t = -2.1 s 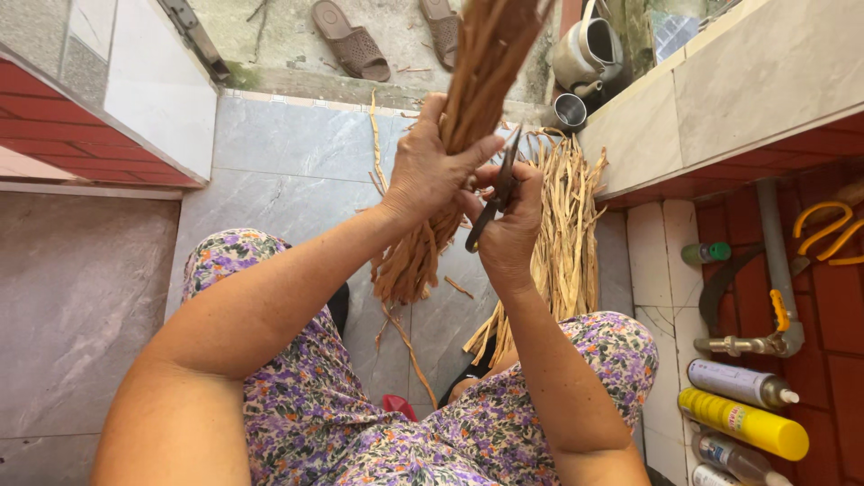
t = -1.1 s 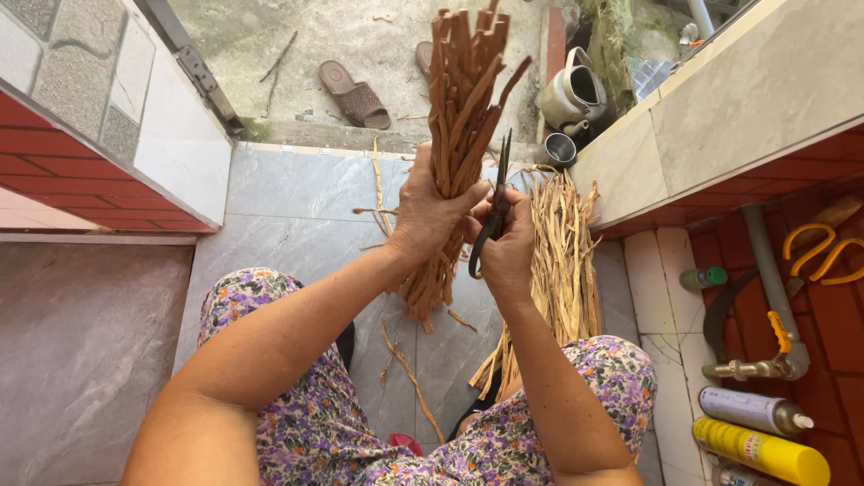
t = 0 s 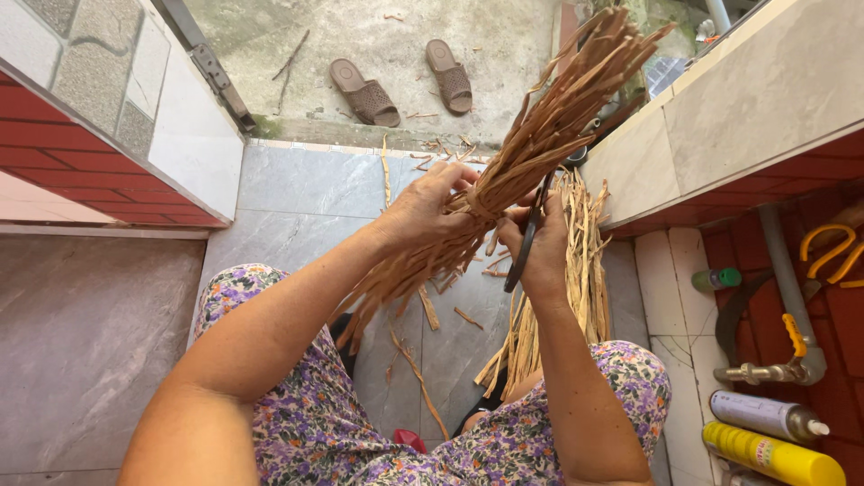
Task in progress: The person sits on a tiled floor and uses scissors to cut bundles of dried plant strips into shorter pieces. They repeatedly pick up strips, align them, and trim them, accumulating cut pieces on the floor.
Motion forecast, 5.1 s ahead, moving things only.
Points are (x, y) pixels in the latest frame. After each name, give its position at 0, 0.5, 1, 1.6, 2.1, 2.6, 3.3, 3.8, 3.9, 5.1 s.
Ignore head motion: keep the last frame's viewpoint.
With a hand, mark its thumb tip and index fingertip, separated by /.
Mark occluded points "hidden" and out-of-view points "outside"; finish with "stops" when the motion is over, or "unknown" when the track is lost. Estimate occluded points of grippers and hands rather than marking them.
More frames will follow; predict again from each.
black metal scissors: (533, 223) (520, 212) (517, 215) (520, 217) (498, 224) (511, 216) (532, 212) (512, 214) (523, 223) (533, 225)
large bundle of dried strips: (483, 200) (475, 195) (475, 204) (477, 209) (468, 217) (463, 191) (458, 190) (452, 195) (454, 195) (425, 191)
thin dried binding strip: (481, 209) (475, 211) (469, 212) (471, 218) (462, 225) (472, 220) (486, 213) (471, 215) (476, 216) (463, 216)
left hand: (485, 220)/(479, 185) (480, 224)/(479, 171) (465, 226)/(479, 164) (466, 234)/(480, 175) (465, 233)/(473, 173) (490, 202)/(481, 168) (484, 186)/(467, 151) (485, 181)/(469, 147) (485, 185)/(472, 152) (455, 179)/(444, 156)
right hand: (500, 218)/(519, 205) (488, 212)/(515, 202) (486, 218)/(512, 207) (488, 220)/(514, 211) (478, 244)/(494, 216) (478, 219)/(498, 216) (489, 216)/(513, 208) (477, 220)/(494, 210) (490, 217)/(506, 207) (499, 222)/(502, 211)

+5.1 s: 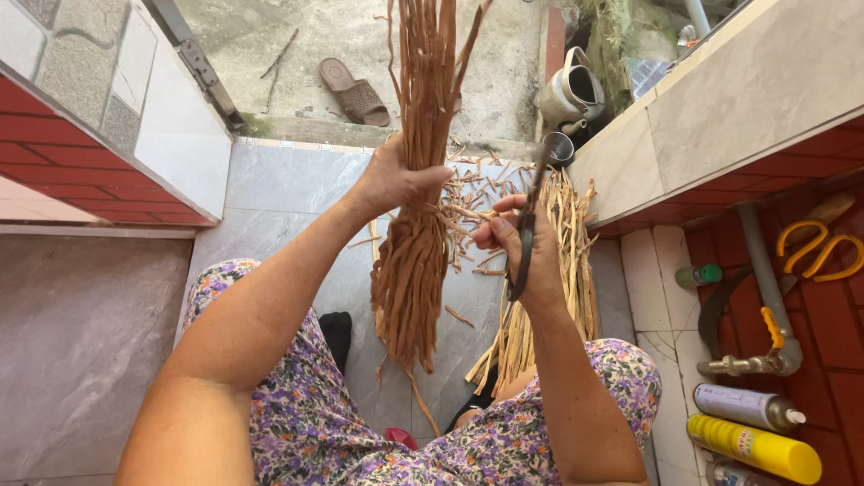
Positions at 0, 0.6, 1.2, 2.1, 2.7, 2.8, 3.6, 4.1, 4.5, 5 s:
black metal scissors: (528, 219) (511, 222) (476, 227) (503, 231) (474, 233) (466, 233) (491, 226) (491, 218) (500, 221) (490, 222)
large bundle of dried strips: (421, 186) (424, 180) (433, 193) (404, 161) (431, 196) (431, 198) (432, 180) (439, 187) (432, 182) (429, 177)
thin dried binding strip: (459, 211) (455, 218) (449, 230) (455, 201) (469, 186) (462, 197) (492, 278) (462, 264) (471, 270) (457, 239)
left hand: (451, 174)/(439, 151) (452, 175)/(437, 153) (465, 185)/(442, 156) (431, 140)/(416, 118) (462, 184)/(443, 155) (460, 191)/(451, 167) (461, 185)/(445, 153) (472, 189)/(457, 152) (464, 187)/(446, 154) (458, 180)/(441, 150)
right hand: (495, 216)/(497, 205) (485, 227)/(497, 208) (458, 230)/(475, 220) (474, 233)/(474, 229) (455, 228)/(469, 215) (461, 229)/(472, 214) (464, 234)/(467, 226) (465, 224)/(483, 219) (463, 235)/(475, 216) (459, 235)/(462, 219)

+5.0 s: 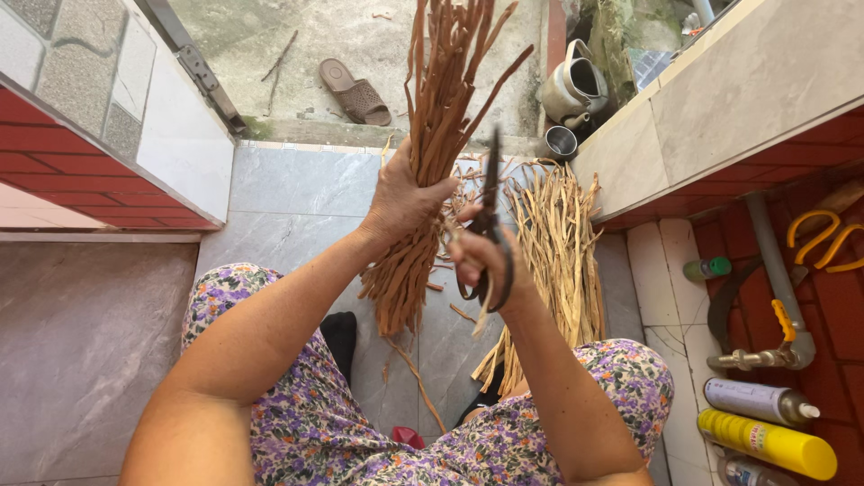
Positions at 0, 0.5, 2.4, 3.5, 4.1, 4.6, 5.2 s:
black metal scissors: (489, 223) (515, 221) (568, 214) (573, 228) (577, 228) (597, 238) (620, 236)
large bundle of dried strips: (427, 178) (412, 167) (224, 195) (293, 233) stops
thin dried binding strip: (456, 240) (458, 216) (263, 167) hidden hidden hidden hidden
handful of dried strips: hidden hidden hidden hidden hidden (367, 249) (345, 219)
left hand: (456, 181)/(438, 151) (444, 166)/(433, 133) (235, 140)/(217, 150) (341, 220)/(325, 224) (323, 275)/(321, 262) (339, 299)/(334, 290) (349, 226)/(355, 211)
right hand: (457, 236)/(461, 220) (487, 225)/(489, 216) (535, 222)/(545, 204) (544, 242)/(552, 223) (545, 243)/(553, 226) (564, 247)/(572, 230) (584, 243)/(590, 224)

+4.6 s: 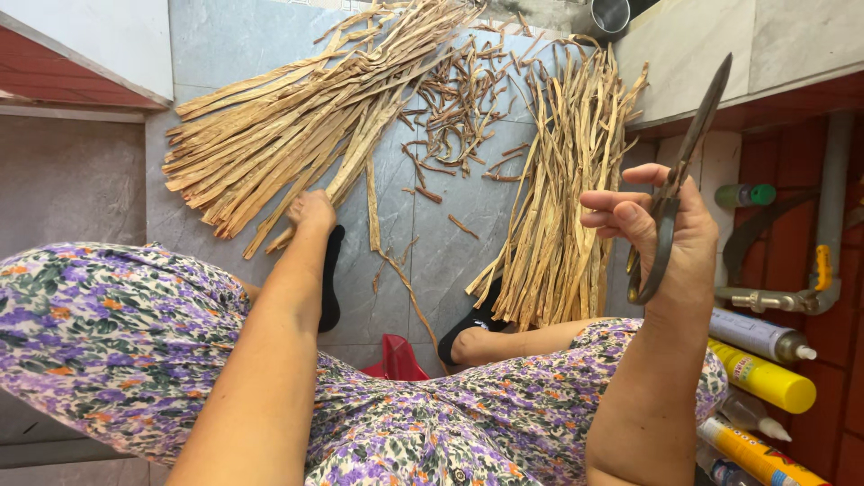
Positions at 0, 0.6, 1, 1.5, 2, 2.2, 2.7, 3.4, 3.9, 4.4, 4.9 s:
black metal scissors: (670, 192) (714, 203) (694, 212) (490, 235) (447, 240) (429, 276) (419, 295) (543, 221) (541, 221) (577, 206) (565, 200)
handful of dried strips: (358, 149) (328, 121) (345, 132) (365, 152) (402, 162) (379, 169) (289, 138) (388, 170) (397, 175) (356, 164) (357, 164)
left hand: (327, 206)/(320, 194) (334, 132)/(341, 109) (358, 133)/(376, 131) (391, 146)/(383, 134) (434, 183)/(431, 179) (395, 139)/(393, 137) (262, 62)/(303, 63) (411, 191)/(427, 181) (419, 200)/(430, 193) (388, 177)/(405, 167) (383, 185)/(399, 177)
right hand: (623, 199)/(634, 174) (661, 207)/(670, 175) (642, 211)/(651, 182) (472, 217)/(467, 210) (419, 250)/(427, 232) (403, 284)/(418, 257) (403, 314)/(409, 282) (516, 244)/(526, 198) (509, 234)/(524, 199) (559, 209)/(559, 186) (538, 211)/(542, 194)

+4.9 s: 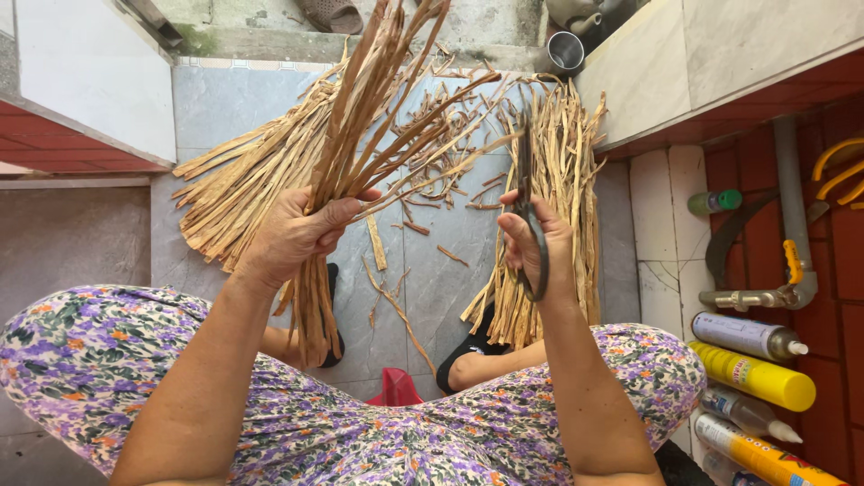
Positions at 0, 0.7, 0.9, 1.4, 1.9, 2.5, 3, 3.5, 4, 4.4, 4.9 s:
black metal scissors: (525, 205) (522, 195) (540, 194) (514, 214) (517, 213) (499, 226) (494, 221) (492, 215) (509, 207) (505, 208) (521, 211)
handful of dried strips: (335, 189) (354, 196) (351, 187) (372, 199) (382, 200) (380, 188) (394, 193) (405, 207) (405, 210) (405, 206) (393, 190)
left hand: (357, 205)/(373, 198) (373, 218)/(388, 213) (368, 207)/(378, 200) (381, 214)/(386, 215) (378, 209)/(373, 235) (376, 201)/(379, 189) (388, 210)/(387, 186) (402, 224)/(397, 199) (400, 232)/(399, 201) (398, 227)/(398, 198) (381, 209)/(378, 187)
right hand: (502, 217)/(505, 202) (512, 199)/(503, 192) (513, 203)/(517, 187) (486, 233)/(496, 192) (489, 229)/(500, 194) (474, 243)/(482, 209) (466, 239)/(480, 203) (464, 234)/(480, 203) (481, 223)/(490, 192) (480, 224)/(489, 201) (496, 217)/(504, 199)

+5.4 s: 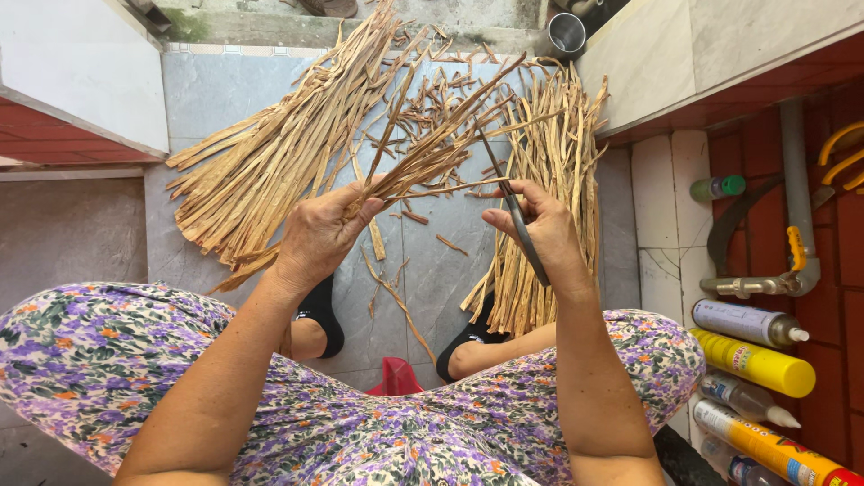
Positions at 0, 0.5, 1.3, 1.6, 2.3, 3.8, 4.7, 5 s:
black metal scissors: (512, 203) (518, 200) (514, 196) (526, 192) (540, 179) (548, 238) (594, 238) (626, 228)
handful of dried strips: (391, 182) (391, 179) (402, 195) (396, 187) (367, 177) (551, 178) hidden hidden
small bunch of dried strips: hidden hidden hidden hidden hidden hidden (315, 192) (333, 150)
left hand: (381, 204)/(379, 179) (378, 202)/(375, 175) (393, 215)/(393, 186) (385, 208)/(386, 180) (364, 194)/(371, 188) (280, 138)/(271, 131) (318, 226)/(290, 205) (324, 208)/(308, 202)
right hand: (484, 216)/(498, 195) (491, 218)/(514, 188) (491, 212)/(498, 190) (501, 200)/(509, 185) (509, 188)/(522, 175) (529, 233)/(565, 237) (570, 230)/(601, 242) (604, 214)/(628, 228)

